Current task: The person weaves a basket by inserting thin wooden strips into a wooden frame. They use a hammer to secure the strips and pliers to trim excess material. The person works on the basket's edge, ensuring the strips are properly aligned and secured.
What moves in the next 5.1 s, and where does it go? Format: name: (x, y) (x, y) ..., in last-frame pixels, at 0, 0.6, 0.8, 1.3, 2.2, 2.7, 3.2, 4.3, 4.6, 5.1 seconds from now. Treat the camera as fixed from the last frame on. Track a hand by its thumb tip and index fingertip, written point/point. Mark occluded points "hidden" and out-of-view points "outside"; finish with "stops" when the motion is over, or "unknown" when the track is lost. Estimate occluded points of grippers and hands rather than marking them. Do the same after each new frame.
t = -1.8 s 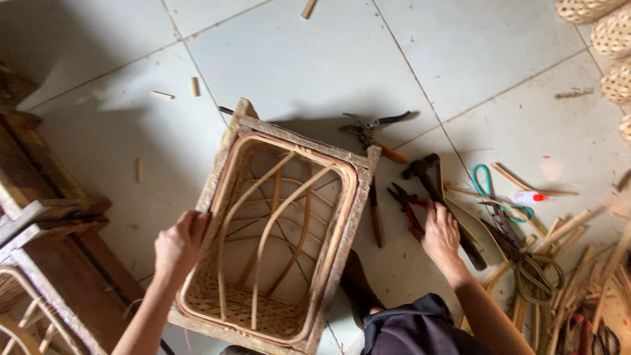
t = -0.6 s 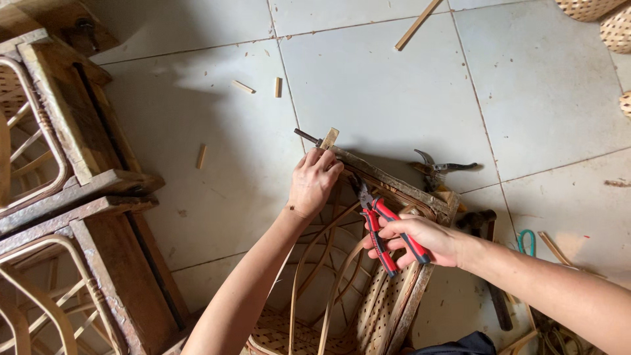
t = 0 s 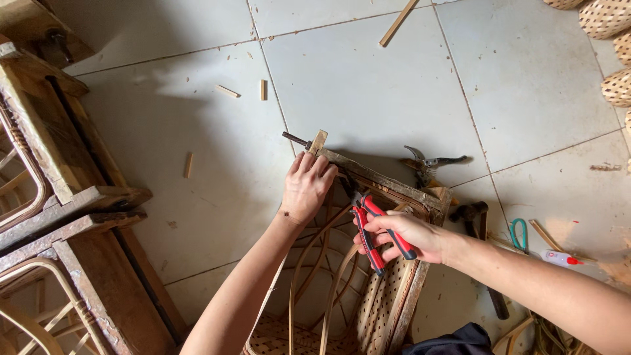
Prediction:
red-handled pliers: (371, 221) (364, 221) (401, 251) (430, 261) (427, 265) (399, 244) (398, 244) (394, 242) stops
left hand: (329, 177)/(332, 168) (329, 180)/(332, 172) (332, 180)/(342, 171) (378, 205)/(385, 198) (373, 201)/(380, 191) (350, 196)/(360, 186) stops
right hand: (369, 220)/(357, 226) (364, 228)/(351, 232) (405, 261)/(380, 246) (432, 268)/(407, 261) (430, 279)/(409, 267) (398, 252)/(386, 254) (396, 252)/(381, 246) stops

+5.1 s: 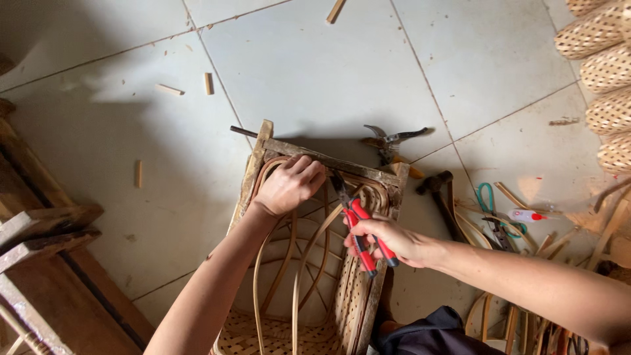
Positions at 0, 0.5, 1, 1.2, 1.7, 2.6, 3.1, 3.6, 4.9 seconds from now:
woven basket in wooden frame: (301, 263) (291, 261) (290, 262) (294, 261) (307, 262) (299, 224) (286, 191) (298, 206) (295, 229)
red-handled pliers: (357, 219) (383, 255) (379, 251) (375, 249) (446, 242) (423, 261) stops
left hand: (311, 180)/(318, 173) (359, 193)/(368, 184) (363, 196)/(366, 191) (365, 198)/(366, 192) (244, 264)/(236, 236) (258, 318)/(230, 304) (217, 263)/(180, 235) (309, 310)/(298, 280) (315, 305)/(313, 289)
right hand: (354, 230)/(346, 228) (384, 256)/(371, 255) (375, 248)/(356, 249) (371, 247)/(350, 247) (437, 256)/(422, 230) (421, 241)/(431, 219) (406, 156)/(404, 155) (407, 221)/(411, 201) (338, 286)/(334, 279)

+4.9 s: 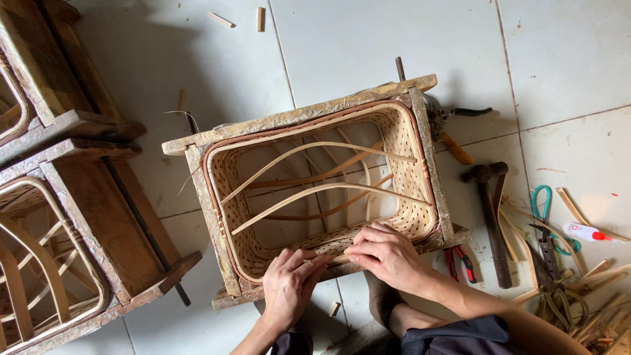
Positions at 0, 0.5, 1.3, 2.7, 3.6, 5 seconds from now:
woven basket in wooden frame: (320, 192) (333, 181) (329, 183) (315, 192) (323, 187) (328, 206)
red-handled pliers: (457, 258) (457, 258) (457, 258) (485, 254) (495, 201) (416, 196)
left hand: (325, 271)/(326, 255) (331, 267)/(331, 243) (343, 266)/(337, 239) (236, 249)/(208, 221) (305, 312)/(307, 294) (406, 139)/(414, 130)
right hand: (352, 259)/(349, 251) (360, 268)/(353, 242) (363, 251)/(358, 231) (486, 257)/(469, 241) (483, 208)/(481, 191) (412, 197)/(397, 198)

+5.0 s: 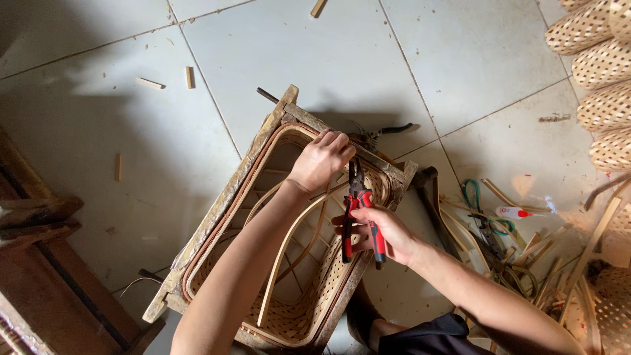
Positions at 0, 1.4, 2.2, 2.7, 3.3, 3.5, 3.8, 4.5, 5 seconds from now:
woven basket in wooden frame: (286, 235) (286, 236) (284, 236) (287, 236) (286, 231) (288, 231) (286, 231) (259, 213) (260, 214)
red-handled pliers: (359, 209) (356, 204) (365, 218) (400, 173) (376, 160) (403, 158) (433, 229) (420, 241) (420, 241)
dark hammer: (436, 212) (436, 212) (436, 212) (436, 212) (436, 212) (436, 212) (436, 212) (435, 207) (418, 180)
left hand: (341, 159)/(346, 151) (309, 142)/(326, 139) (308, 143)/(321, 140) (279, 136)/(299, 124) (283, 138)/(299, 127) (282, 140)/(302, 123) (313, 306)/(326, 268) (269, 294)/(284, 255) (304, 282)/(305, 248)
right hand: (356, 210)/(344, 214) (344, 212)/(338, 216) (356, 226)/(340, 225) (389, 197)/(386, 163) (376, 189)/(366, 153) (400, 185)/(406, 148) (414, 239)/(435, 215) (422, 209)/(435, 195) (414, 190)/(418, 189)

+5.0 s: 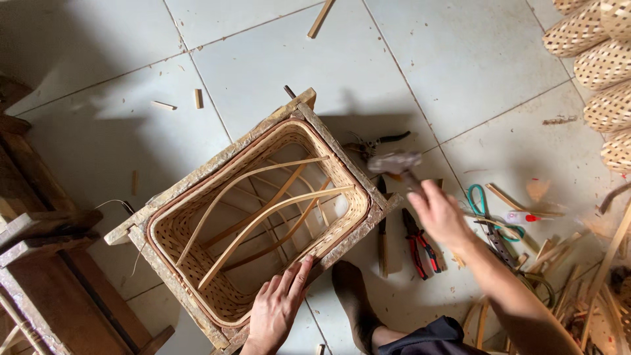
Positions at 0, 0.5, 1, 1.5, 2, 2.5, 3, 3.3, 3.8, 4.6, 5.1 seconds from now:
woven basket in wooden frame: (261, 222) (261, 221) (261, 220) (262, 220) (257, 220) (261, 218) (270, 230) (265, 232) (269, 236) (278, 241) (273, 232)
dark hammer: (412, 184) (362, 177) (357, 156) (364, 152) (403, 230) (434, 222) (442, 231) (449, 249) stops
wooden-handled knife: (382, 227) (382, 227) (382, 227) (382, 227) (382, 227) (382, 227) (382, 227) (382, 227) (371, 213) (233, 98) (219, 93)
left hand: (305, 289)/(305, 255) (307, 287)/(307, 252) (308, 288)/(307, 252) (308, 288)/(307, 252) (306, 288)/(305, 253) (306, 287)/(294, 255) (303, 304)/(295, 273) (241, 240)/(240, 227) (223, 195)/(218, 183) (240, 188)/(228, 173) (240, 187)/(230, 174)
right hand: (414, 197)/(419, 195) (384, 185)/(391, 184) (372, 165)/(380, 164) (377, 164)/(383, 164) (408, 240)/(414, 235) (430, 232)/(441, 224) (435, 234)/(447, 223) (420, 215)/(421, 203) (388, 212)/(384, 207) (269, 157)/(274, 150) (262, 155)/(274, 152)

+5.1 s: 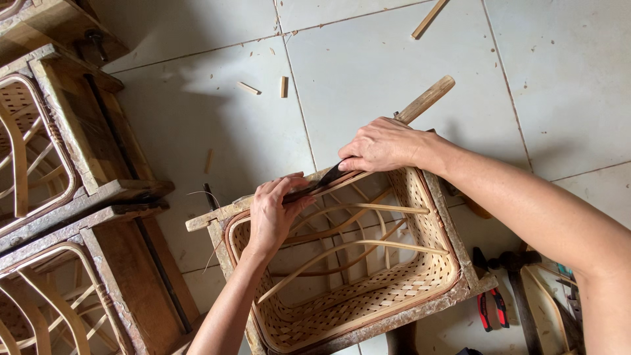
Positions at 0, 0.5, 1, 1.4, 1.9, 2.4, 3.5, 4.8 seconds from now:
woven basket in wooden frame: (340, 256) (338, 259) (319, 263) (303, 256) (300, 252) (312, 265) (326, 254) (330, 249)
wooden-handled knife: (380, 138) (384, 135) (499, 241) (478, 264) (478, 264) (478, 264) (478, 264) hidden
curved bamboo strip: (550, 300) (550, 300) (550, 300) (550, 300) (550, 300) (621, 318) (401, 226) (393, 226)
left hand: (312, 199)/(305, 182) (308, 200)/(302, 193) (338, 274)/(337, 248) (368, 341)/(363, 310) (362, 337)/(356, 309) (374, 333)/(371, 309) (383, 335)/(377, 305) (330, 182)/(329, 176)
right hand: (342, 170)/(354, 167) (337, 167)/(347, 164) (462, 189)/(462, 193) (540, 255)/(537, 246) (554, 270)/(560, 258) (586, 262)/(582, 264) (381, 178)/(373, 183) (365, 184)/(364, 182)

